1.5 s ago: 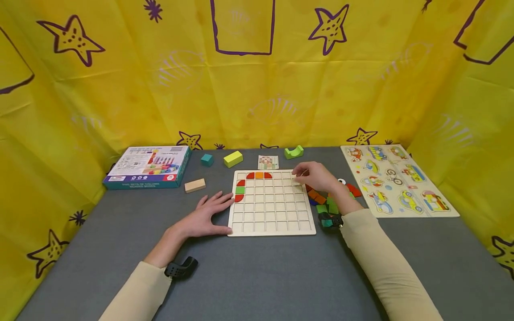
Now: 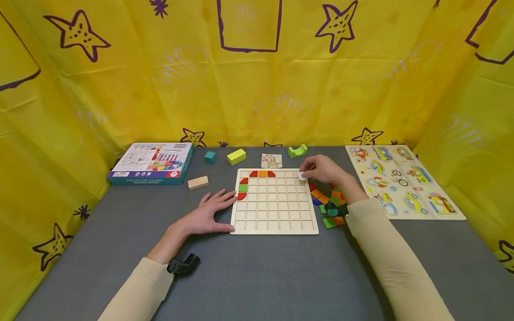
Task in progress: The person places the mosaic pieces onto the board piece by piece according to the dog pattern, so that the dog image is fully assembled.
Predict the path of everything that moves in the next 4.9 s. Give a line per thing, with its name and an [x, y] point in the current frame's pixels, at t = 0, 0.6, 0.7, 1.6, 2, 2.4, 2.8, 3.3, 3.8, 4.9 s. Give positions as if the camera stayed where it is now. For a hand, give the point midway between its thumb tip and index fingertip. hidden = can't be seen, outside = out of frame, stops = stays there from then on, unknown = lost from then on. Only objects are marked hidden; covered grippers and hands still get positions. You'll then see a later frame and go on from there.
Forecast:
white eye tile: [303, 176] [271, 179] [266, 178] [253, 180] stops
right hand: [299, 175] [267, 178] [262, 178] [247, 179] [248, 180] [247, 181] [253, 179] [292, 174] [324, 176] [342, 182]

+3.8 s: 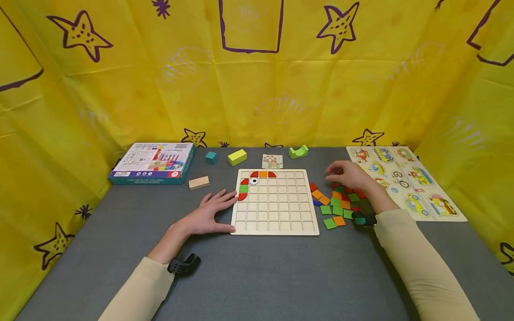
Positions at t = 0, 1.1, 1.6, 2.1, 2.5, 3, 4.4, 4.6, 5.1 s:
white eye tile: hidden [345, 182] [341, 179] [309, 174] [286, 176] [272, 180] stops
right hand: [324, 177] [343, 183] [337, 177] [307, 173] [284, 174] [270, 179] [295, 175] [307, 176] [328, 181]

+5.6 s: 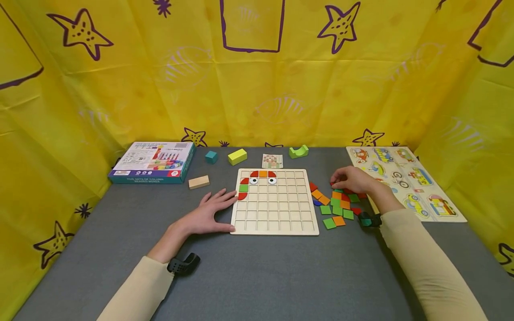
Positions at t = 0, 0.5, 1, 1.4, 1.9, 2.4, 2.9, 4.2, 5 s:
red triangle tile: [333, 185] [333, 185] [333, 185] [332, 182] [315, 174] [288, 176] [266, 177] [262, 181] [263, 182]
right hand: [331, 185] [329, 186] [330, 187] [329, 183] [312, 176] [286, 173] [264, 175] [258, 182] [286, 174]

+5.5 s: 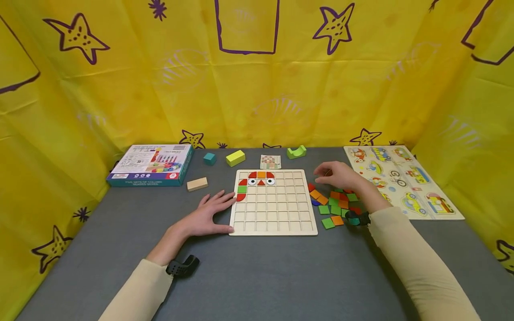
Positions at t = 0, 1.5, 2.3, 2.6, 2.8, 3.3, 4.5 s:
red quarter-circle tile: [311, 188] [310, 187] [311, 182] [302, 184] [294, 185] [278, 188] [270, 189]
right hand: [313, 178] [307, 187] [308, 183] [298, 184] [290, 184] [273, 186] [274, 187]

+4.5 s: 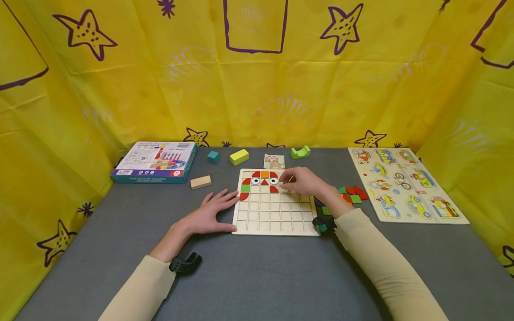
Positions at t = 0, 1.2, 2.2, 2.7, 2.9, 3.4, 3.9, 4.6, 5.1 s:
red quarter-circle tile: [350, 191] hidden [350, 189] [350, 189] [347, 185] [341, 180] [324, 185] [285, 194] [276, 195]
right hand: [278, 187] [338, 188] [346, 191] [346, 188] [345, 185] [339, 180] [321, 188] [280, 195] [271, 199]

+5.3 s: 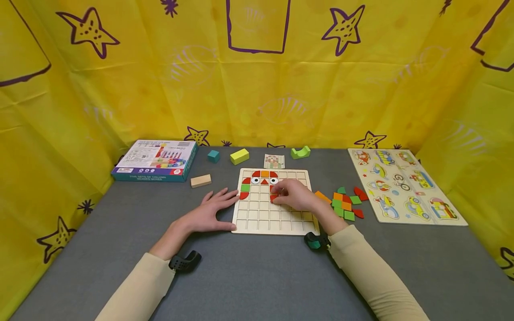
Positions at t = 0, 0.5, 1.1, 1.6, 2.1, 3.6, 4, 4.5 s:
red quarter-circle tile: [357, 191] [357, 191] [357, 191] [357, 191] [357, 191] [356, 191] [354, 190] [337, 185]
right hand: [269, 199] [270, 200] [270, 199] [273, 195] [298, 183] [353, 190] [351, 192] [333, 185]

